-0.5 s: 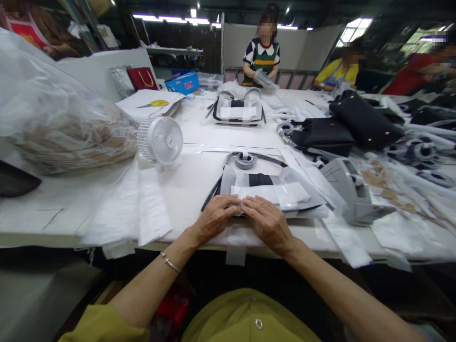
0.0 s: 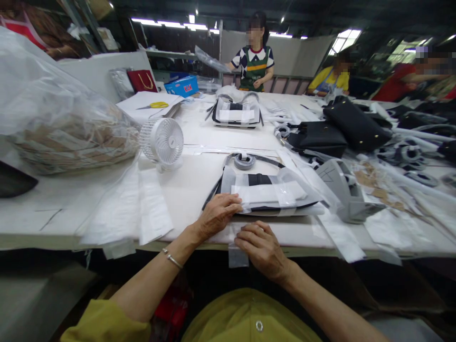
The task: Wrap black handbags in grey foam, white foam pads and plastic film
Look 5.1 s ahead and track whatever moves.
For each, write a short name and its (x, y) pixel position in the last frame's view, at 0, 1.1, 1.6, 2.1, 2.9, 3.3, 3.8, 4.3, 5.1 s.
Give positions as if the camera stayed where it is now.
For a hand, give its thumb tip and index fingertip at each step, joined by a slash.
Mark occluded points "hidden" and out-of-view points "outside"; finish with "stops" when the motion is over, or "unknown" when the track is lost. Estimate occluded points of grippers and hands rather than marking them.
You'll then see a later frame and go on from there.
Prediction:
strip of clear tape: (238, 254) hidden hidden (243, 198) (244, 203) (243, 199) (244, 187) stops

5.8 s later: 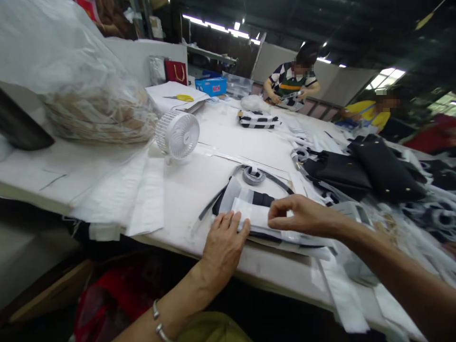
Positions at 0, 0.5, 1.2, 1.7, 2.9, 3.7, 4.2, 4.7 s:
black handbag wrapped in foam: (264, 215) (264, 215) (264, 215) (264, 215) (264, 215) (277, 215) (265, 211) (262, 212)
strip of clear tape: (269, 223) (235, 208) (243, 199) hidden hidden hidden hidden hidden
left hand: (240, 233)/(248, 221) (239, 231)/(247, 219) (238, 233)/(248, 220) (261, 218)/(261, 200) (264, 239)/(276, 213) (278, 213)/(275, 204) (295, 224)/(293, 215) (295, 233)/(296, 218)
right hand: (273, 223)/(275, 227) (243, 214)/(242, 207) (245, 198)/(251, 176) (278, 224)/(271, 203) (320, 258)/(321, 227) (326, 232)/(319, 223) (294, 198)/(294, 197) (293, 195)/(295, 193)

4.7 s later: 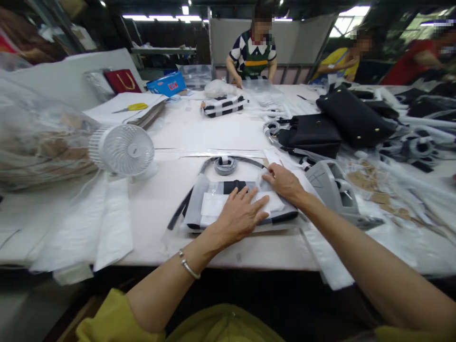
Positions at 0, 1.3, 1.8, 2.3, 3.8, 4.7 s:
black handbag wrapped in foam: (237, 201) (241, 202) (241, 204) (243, 206) (236, 223) (241, 224)
left hand: (268, 213)/(269, 198) (213, 187)/(213, 179) (207, 177)/(209, 176) (206, 176)/(205, 180) (178, 229)/(171, 200) (286, 252)/(301, 250)
right hand: (266, 174)/(268, 170) (254, 174)/(253, 173) (257, 173)/(254, 173) (264, 173)/(264, 184) (300, 228)/(299, 190) (307, 255)/(316, 220)

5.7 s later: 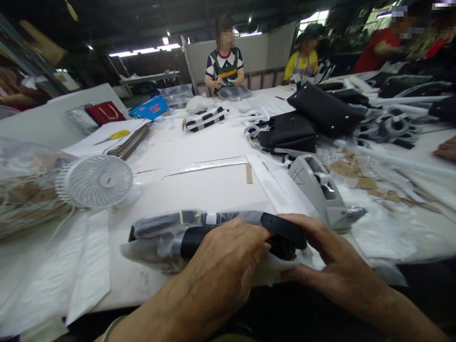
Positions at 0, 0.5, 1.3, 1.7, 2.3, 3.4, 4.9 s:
black handbag wrapped in foam: (215, 243) (224, 240) (226, 238) (224, 238) (223, 236) (222, 235) (217, 233)
left hand: (259, 248)/(277, 245) (270, 248)/(293, 244) (272, 245)/(289, 244) (288, 302)/(289, 258) (277, 283)/(281, 248) (271, 263)/(272, 255) (263, 263)/(270, 250)

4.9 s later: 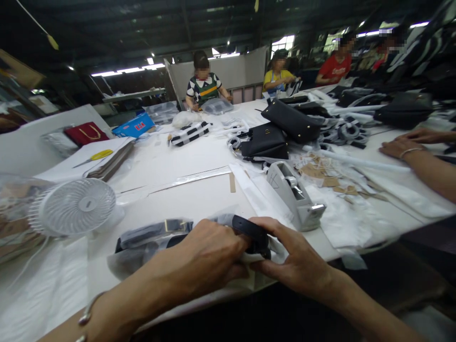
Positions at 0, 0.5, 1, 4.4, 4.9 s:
black handbag wrapped in foam: (194, 245) (183, 245) (203, 249) (200, 226) (200, 226)
left hand: (237, 267)/(243, 254) (232, 253)/(238, 251) (252, 302)/(234, 263) unknown
right hand: (258, 258)/(248, 225) (251, 262)/(245, 223) (257, 254)/(251, 221) (345, 192)/(339, 194) (369, 161)/(374, 161)

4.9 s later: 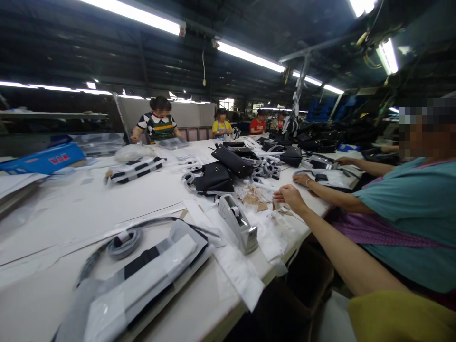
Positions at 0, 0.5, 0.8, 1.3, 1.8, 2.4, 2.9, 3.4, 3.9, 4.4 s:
black handbag wrapped in foam: (142, 276) (142, 276) (142, 276) (142, 276) (142, 276) (142, 276) (142, 276) (142, 276) (142, 276) (135, 305)
paper hang tag with string: (278, 204) (253, 244) outside outside outside outside outside outside (87, 314) (117, 277)
right hand: (277, 191)/(279, 191) (245, 212)/(246, 202) (172, 331)/(174, 312) outside outside outside outside outside (44, 299)/(71, 290) (78, 309)/(94, 291)

